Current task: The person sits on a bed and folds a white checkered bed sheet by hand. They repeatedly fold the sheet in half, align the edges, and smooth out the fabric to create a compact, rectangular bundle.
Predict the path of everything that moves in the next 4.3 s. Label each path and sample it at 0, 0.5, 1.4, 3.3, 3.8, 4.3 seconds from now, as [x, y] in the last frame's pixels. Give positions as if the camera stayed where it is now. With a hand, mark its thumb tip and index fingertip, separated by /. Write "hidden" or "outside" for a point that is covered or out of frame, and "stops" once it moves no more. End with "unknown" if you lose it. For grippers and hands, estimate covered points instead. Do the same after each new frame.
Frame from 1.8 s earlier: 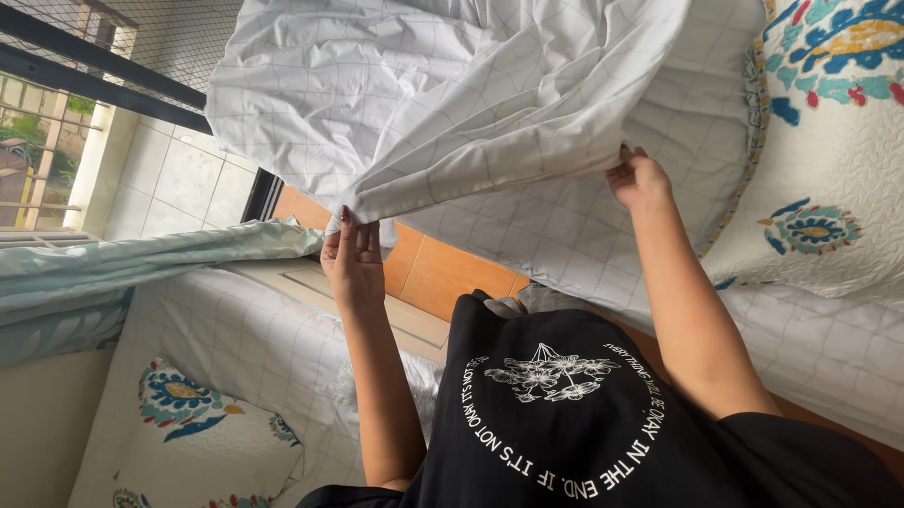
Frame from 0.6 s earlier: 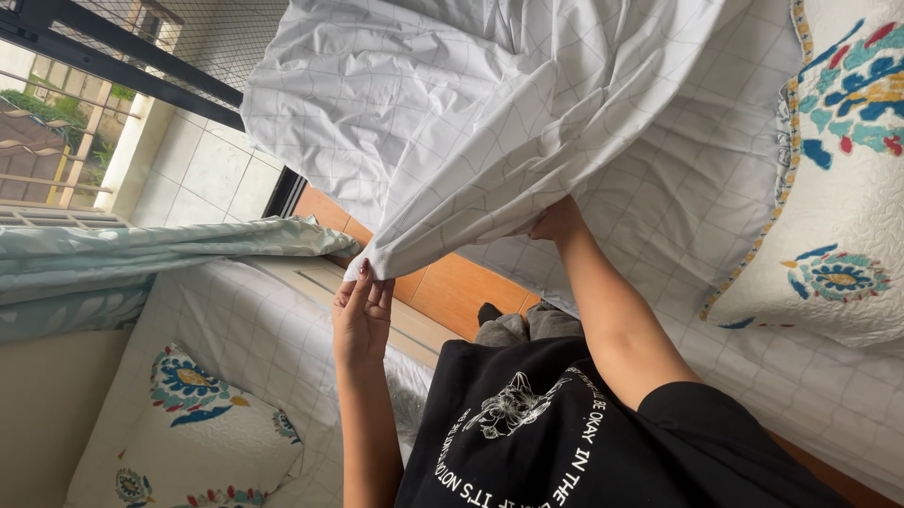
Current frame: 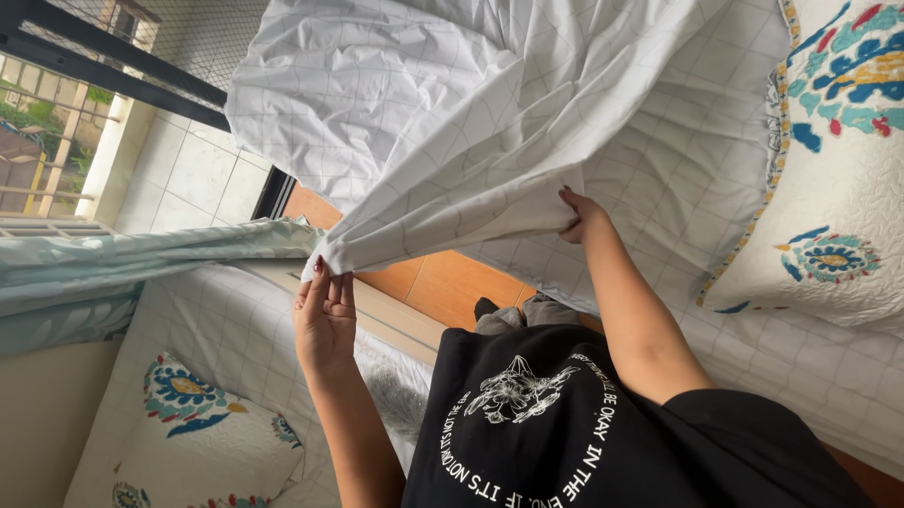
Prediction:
white checkered bed sheet: [452, 120] [457, 113] [452, 120] [536, 123] [539, 173] [532, 167]
left hand: [316, 273]/[321, 258] [331, 272]/[338, 259] [287, 269]/[292, 258] [437, 225]/[444, 216] [444, 315]/[448, 312] [417, 258]/[421, 255]
right hand: [566, 185]/[562, 189] [516, 197]/[512, 195] [594, 186]/[584, 185] unknown

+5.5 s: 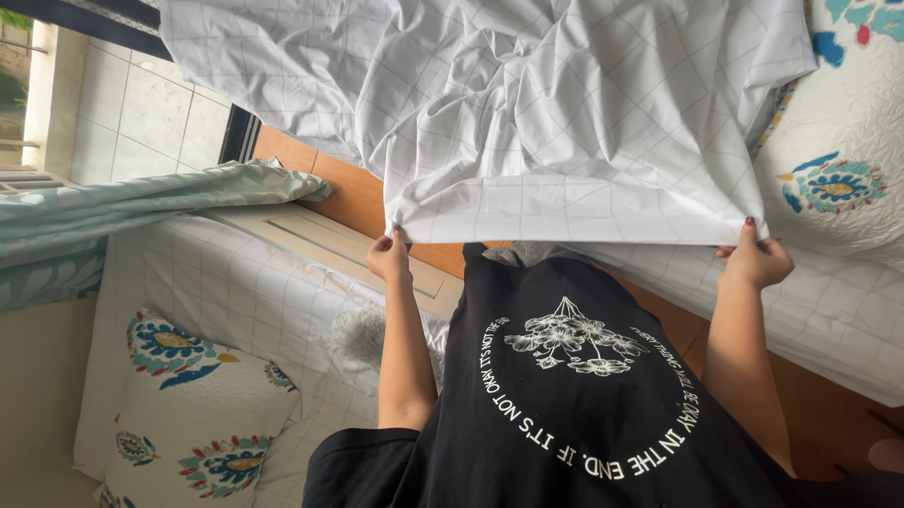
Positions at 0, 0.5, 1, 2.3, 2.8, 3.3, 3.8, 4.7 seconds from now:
white checkered bed sheet: [516, 113] [483, 27] outside outside [511, 85] [491, 83] [489, 77] [478, 69]
left hand: [396, 225]/[396, 234] [351, 137]/[351, 142] [250, 36]/[171, 35] [276, 130]/[272, 125] [374, 231]/[380, 229] [482, 238]/[495, 251] [582, 199]/[587, 201] [428, 215]/[435, 205]
right hand: [750, 216]/[746, 238] [771, 107]/[754, 109] outside outside [737, 226]/[724, 214] [674, 222]/[668, 217] [649, 212]/[645, 206] [714, 118]/[701, 97]

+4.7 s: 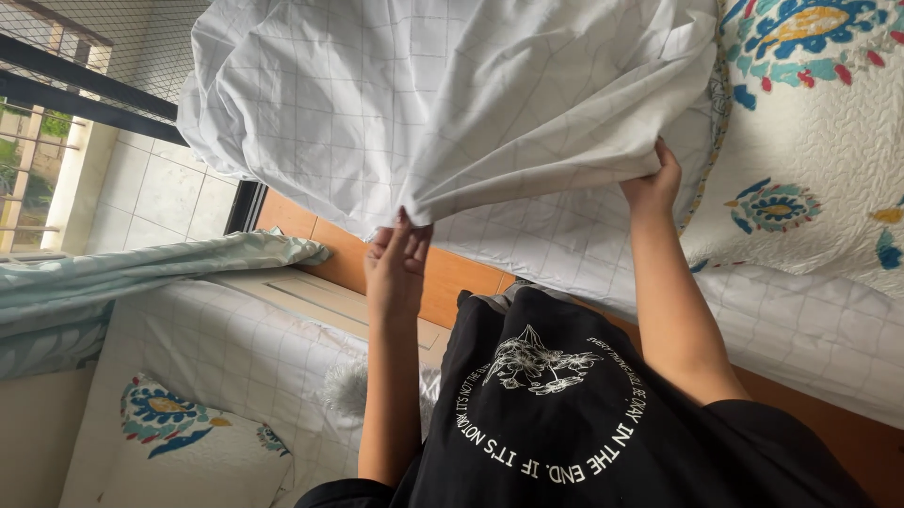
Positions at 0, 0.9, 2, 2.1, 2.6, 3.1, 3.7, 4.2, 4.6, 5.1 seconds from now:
white checkered bed sheet: [445, 106] [422, 113] [425, 103] [423, 105] [419, 107] [410, 110] [412, 98] [499, 103] [478, 116] outside
left hand: [404, 225]/[411, 217] [349, 220]/[354, 216] [346, 242]/[351, 238] [346, 243]/[351, 239] [348, 245]/[352, 241] [347, 244]/[351, 239] [327, 232]/[330, 226] [319, 216]/[318, 206] [420, 255]/[421, 255] [266, 50]/[253, 30]
right hand: [658, 139]/[646, 123] [655, 128]/[653, 124] [597, 216]/[597, 209] [613, 207]/[612, 200] [632, 155]/[632, 149] [636, 158]/[625, 132] [690, 99]/[683, 92] [843, 217]/[848, 211] [733, 260]/[725, 260] outside

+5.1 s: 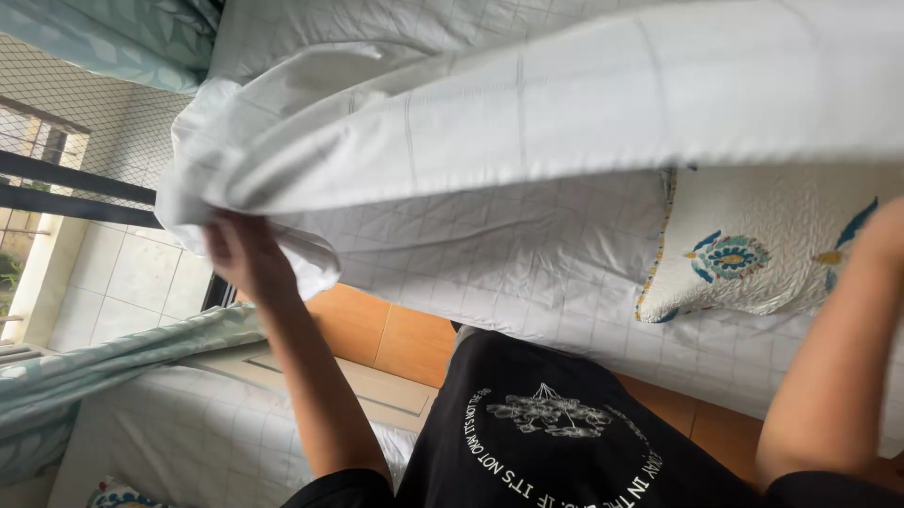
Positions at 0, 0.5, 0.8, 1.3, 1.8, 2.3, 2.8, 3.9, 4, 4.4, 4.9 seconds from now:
white checkered bed sheet: [480, 127] [437, 204] [416, 173] [478, 182] [470, 207] [445, 217] [429, 203] [408, 193] [399, 192] [387, 204] [358, 233]
left hand: [224, 215]/[212, 196] [377, 332]/[378, 336] [324, 221]/[330, 222] [375, 299]/[378, 296] [384, 342]/[387, 348] [353, 335]/[346, 349] [586, 330]/[583, 309] [508, 300]/[523, 278] [498, 304]/[514, 282] [452, 367]/[471, 341] outside
right hand: [856, 157]/[869, 141] [650, 374]/[653, 380] [761, 199]/[767, 203] [884, 330]/[881, 317] [810, 359]/[807, 357] [673, 359]/[671, 352] [586, 325]/[585, 314] [539, 279]/[552, 268] [531, 276]/[538, 263] [536, 258]/[528, 246] [537, 234]/[550, 202]

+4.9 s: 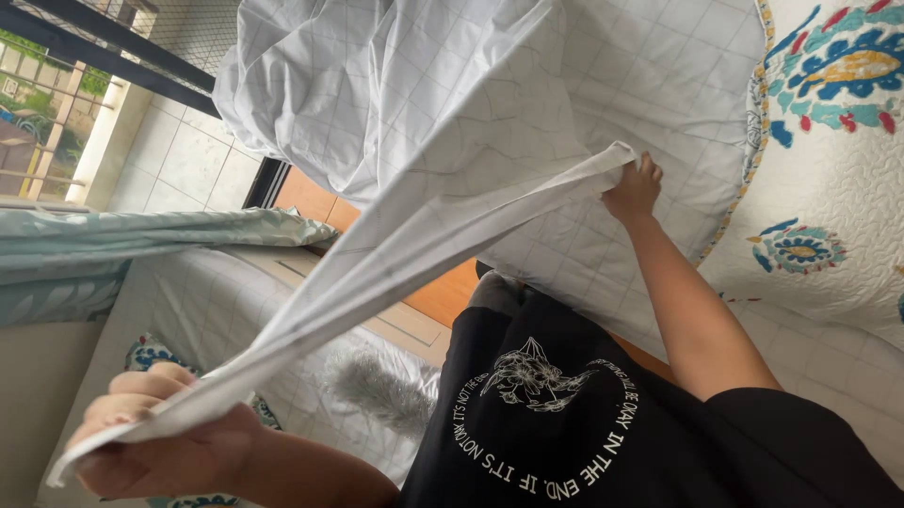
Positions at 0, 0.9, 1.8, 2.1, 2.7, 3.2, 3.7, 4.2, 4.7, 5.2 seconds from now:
white checkered bed sheet: [424, 134] [426, 145] [422, 155] [438, 182] [457, 190] [460, 157] [425, 123] [410, 117] [418, 117] [418, 113]
left hand: [101, 434]/[136, 409] [78, 318]/[92, 299] [170, 316]/[172, 312] [217, 352]/[225, 344] [177, 403]/[183, 396] [373, 285]/[381, 286] [572, 220]/[576, 210] [580, 223]/[588, 210] [584, 218]/[581, 212] [596, 222]/[592, 210]
right hand: [600, 185]/[624, 151] [752, 169]/[759, 167] [751, 249]/[753, 241] [802, 198]/[798, 199] [813, 227]/[816, 228] [766, 205]/[768, 196] [618, 194]/[617, 180] [613, 218]/[609, 195] [617, 232]/[611, 205] [618, 237]/[621, 211]

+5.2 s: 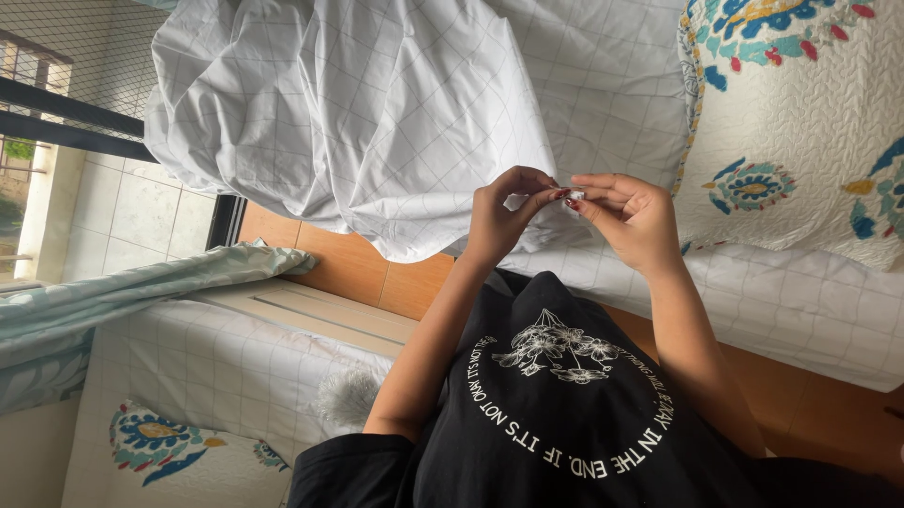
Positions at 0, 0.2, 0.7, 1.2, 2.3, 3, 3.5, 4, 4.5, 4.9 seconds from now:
white checkered bed sheet: [360, 120] [362, 124] [383, 125] [390, 123] [396, 129] [396, 131] [395, 128] stops
left hand: [555, 194]/[550, 183] [560, 211]/[552, 180] [521, 227]/[528, 186] [482, 243]/[483, 224] [506, 267]/[509, 264] [559, 242]/[570, 231] [590, 250]/[584, 242] [562, 219]/[566, 199] [543, 222]/[573, 162] [523, 208]/[587, 175]
right hand: [579, 204]/[577, 179] [594, 208]/[592, 183] [663, 220]/[667, 202] [725, 197]/[741, 187] [714, 185]/[732, 171] [697, 179]/[709, 167] [701, 171]/[712, 160] [695, 174]/[703, 164] stops

